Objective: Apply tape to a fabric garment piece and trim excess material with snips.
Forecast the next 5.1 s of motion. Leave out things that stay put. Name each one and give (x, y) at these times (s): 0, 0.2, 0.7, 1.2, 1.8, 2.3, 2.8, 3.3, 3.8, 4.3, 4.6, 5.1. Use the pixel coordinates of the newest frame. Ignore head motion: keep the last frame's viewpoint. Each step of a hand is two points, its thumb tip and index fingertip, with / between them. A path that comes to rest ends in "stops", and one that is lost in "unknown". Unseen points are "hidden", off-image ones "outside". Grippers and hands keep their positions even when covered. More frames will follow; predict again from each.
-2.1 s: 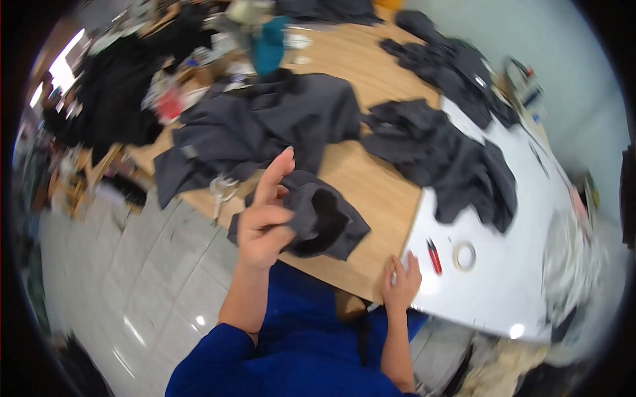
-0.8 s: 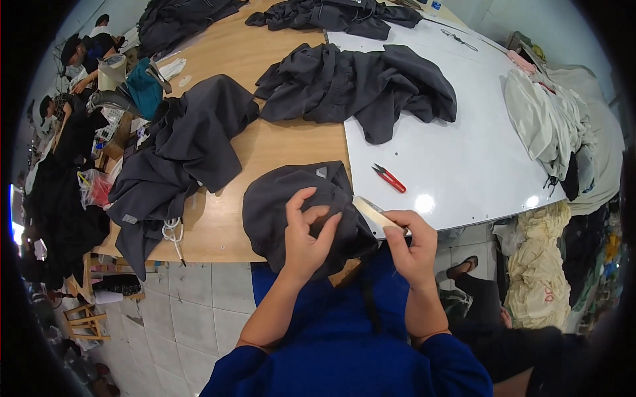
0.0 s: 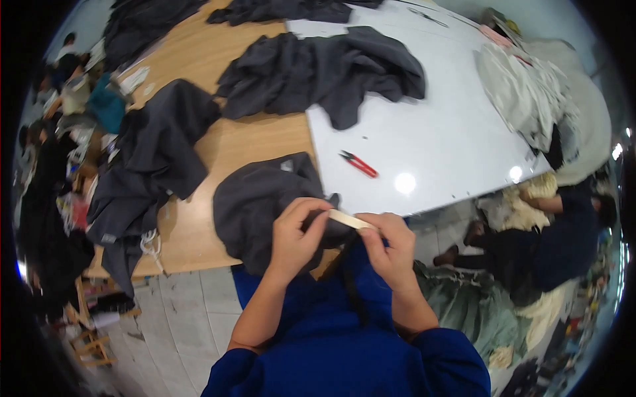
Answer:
dark grey shorts with logo: (263, 203) (269, 201) (288, 197) (266, 203) (259, 199) (257, 200) (261, 205) (260, 205) (261, 210) (261, 213) stops
masking tape roll: (350, 220) (353, 222) (369, 208) (361, 212) (350, 223) (344, 221) (362, 199) (378, 205) (374, 220) (381, 227) (379, 227) (375, 226)
left hand: (324, 214)/(326, 207) (318, 219)/(323, 211) (335, 235)/(323, 208) (323, 206)/(337, 197) (322, 200)/(330, 197) (319, 200)/(324, 205) (342, 251)/(331, 194) (324, 210)/(320, 203) (348, 216)/(351, 208) (354, 224)/(361, 218) (349, 222)/(357, 216) (348, 217)/(355, 204)
right hand: (363, 227)/(361, 218) (354, 229)/(358, 218) (345, 242)/(347, 221) (344, 250)/(344, 240) (343, 269)/(335, 260) (339, 262)/(329, 254) (349, 236)/(348, 225) (378, 223)/(384, 198) (368, 225)/(372, 215) (377, 215)/(377, 207) stops

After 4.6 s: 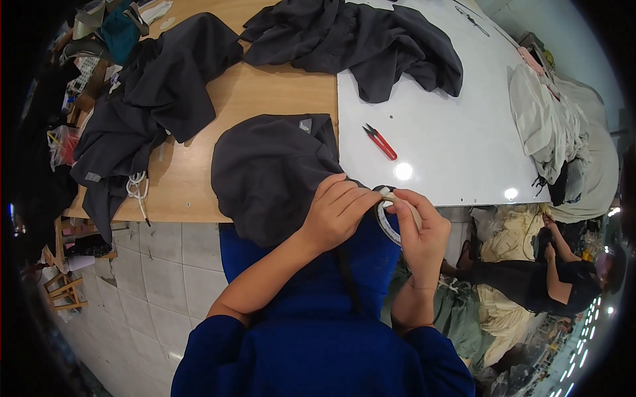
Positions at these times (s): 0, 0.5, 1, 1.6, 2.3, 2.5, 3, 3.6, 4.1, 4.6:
masking tape roll: (399, 215) (395, 212) (388, 208) (393, 193) (385, 193) (381, 193) (378, 185) (386, 189) (374, 191) (342, 185)
left hand: (364, 201)/(375, 197) (364, 196)/(377, 184) (358, 188)/(366, 177) (352, 196)/(361, 185) (345, 188)/(349, 182) (342, 187)/(348, 181) (352, 198)/(347, 188) (345, 199)/(345, 188) (336, 229)/(349, 217) (329, 206)/(330, 191)
right hand: (397, 202)/(398, 193) (394, 205)/(397, 196) (375, 224)/(378, 205) (379, 210)/(383, 197) (366, 211)/(373, 196) (367, 213)/(373, 196) (362, 215)/(365, 198) (361, 213)/(370, 198) (359, 225)/(369, 211) (342, 212)/(350, 203)

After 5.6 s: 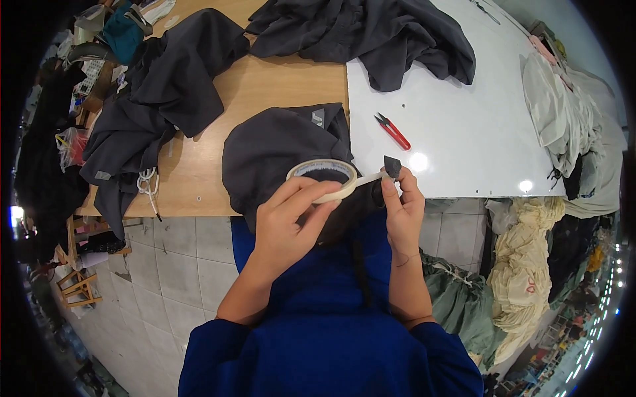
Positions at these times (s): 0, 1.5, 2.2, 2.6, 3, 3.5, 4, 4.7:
dark grey shorts with logo: (273, 154) (292, 154) (292, 154) (292, 154) (292, 154) (292, 154) (292, 154) (289, 166)
masking tape roll: (322, 180) (312, 167) (312, 170) (313, 175) (314, 177) (317, 184) (400, 182) (444, 141)
red thread snips: (394, 131) (389, 126) (387, 201) (364, 189) (363, 177) (424, 146) (421, 109) (421, 109)
left hand: (332, 203)/(334, 183) (309, 180)/(311, 165) (307, 185)/(309, 170) (308, 192)/(310, 177) (310, 194)/(312, 179) (302, 206)/(304, 190) (353, 214)/(320, 156) (377, 182)/(370, 172)
right hand: (382, 181)/(382, 173) (384, 147)/(384, 131) (394, 194)/(377, 185) (372, 185)/(355, 184) (371, 183)/(360, 179) (424, 156)/(431, 142) (430, 176)/(419, 171) (378, 188)/(395, 174)

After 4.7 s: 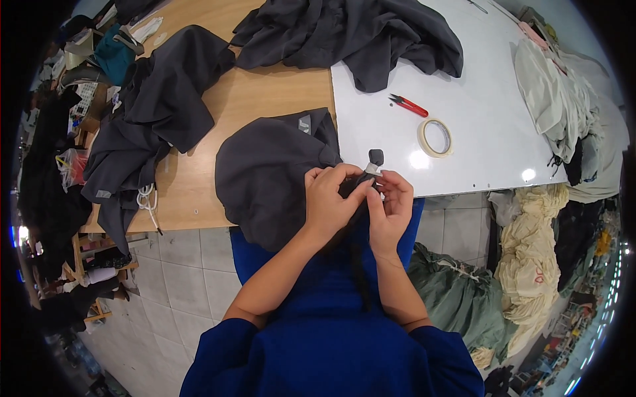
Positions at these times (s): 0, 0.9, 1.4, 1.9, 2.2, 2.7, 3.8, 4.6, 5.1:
dark grey shorts with logo: (273, 177) (270, 177) (266, 176) (259, 171) (267, 174) (273, 169) (118, 156) stops
dark grey shorts with logo: hidden hidden hidden hidden hidden hidden (369, 37) (369, 37) (331, 42)
left hand: (367, 185)/(360, 176) (358, 177)/(359, 172) (345, 183)/(353, 178) (323, 213)/(332, 210) (181, 163)/(185, 151) (237, 163)/(213, 133) (238, 139)/(227, 117) (262, 134)/(252, 114) (254, 129)/(246, 114)
right hand: (369, 191)/(384, 176) (366, 192)/(367, 189) (356, 198)/(365, 176) (334, 217)/(341, 168) (387, 169)/(390, 152) (356, 184)/(363, 163) (464, 218)/(441, 218) (333, 115)/(330, 94) (305, 119)/(303, 109)

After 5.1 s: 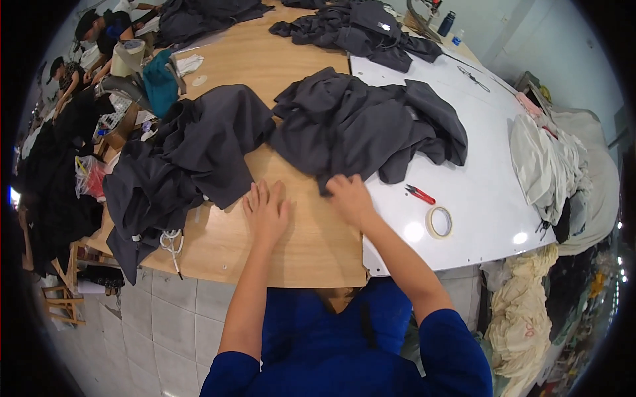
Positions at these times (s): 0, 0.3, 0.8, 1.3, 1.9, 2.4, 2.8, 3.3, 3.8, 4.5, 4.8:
red thread snips: (421, 195) (434, 195) (458, 195) (444, 225) (427, 256) (393, 274) (386, 272) (386, 271) (376, 263) (396, 245) (399, 248)
dark grey shorts with logo: (363, 134) (341, 202) (348, 212) (348, 212) (339, 210) (352, 214) (368, 225) (372, 227) (356, 230) (348, 231) (348, 229)
left hand: (284, 202)/(277, 186) (272, 198)/(270, 187) (265, 198)/(270, 195) (260, 199)/(269, 200) (294, 214)/(292, 221) (316, 241)/(303, 245) (346, 266)/(329, 254) (349, 269)/(334, 257) (334, 281)/(325, 251) (243, 277)/(244, 276) (244, 278)/(245, 277)
right hand: (330, 199)/(330, 190) (399, 197)/(404, 186) (456, 194)/(458, 192) (432, 344)/(432, 344) (434, 258)/(431, 250) (397, 268)/(393, 250) (374, 273)/(382, 255) (377, 273)/(385, 259) (359, 257)/(366, 243) (395, 233)/(388, 233) (397, 236)/(391, 233)

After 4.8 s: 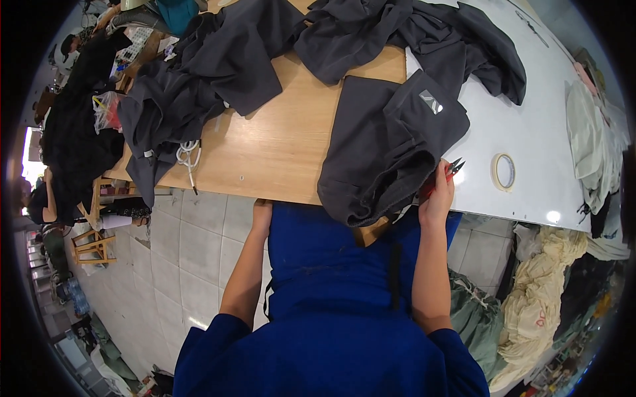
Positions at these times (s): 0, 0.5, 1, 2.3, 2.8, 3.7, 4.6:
red thread snips: (444, 176) (438, 195) (430, 221) (384, 197) (417, 181) (425, 221) hidden
dark grey shorts with logo: (388, 144) (383, 153) (386, 156) (396, 140) (393, 143) (397, 155) (400, 158)
left hand: (269, 195)/(271, 194) (259, 202)/(263, 200) (292, 214)/(292, 201) (361, 188)/(368, 177) (369, 217)/(373, 199) (388, 209)/(388, 194) (391, 212)/(389, 200)
right hand: (443, 162)/(436, 158) (436, 183)/(430, 181) (415, 216)/(411, 209) (368, 192)/(377, 164) (398, 172)/(398, 166) (408, 221)/(419, 200) unknown

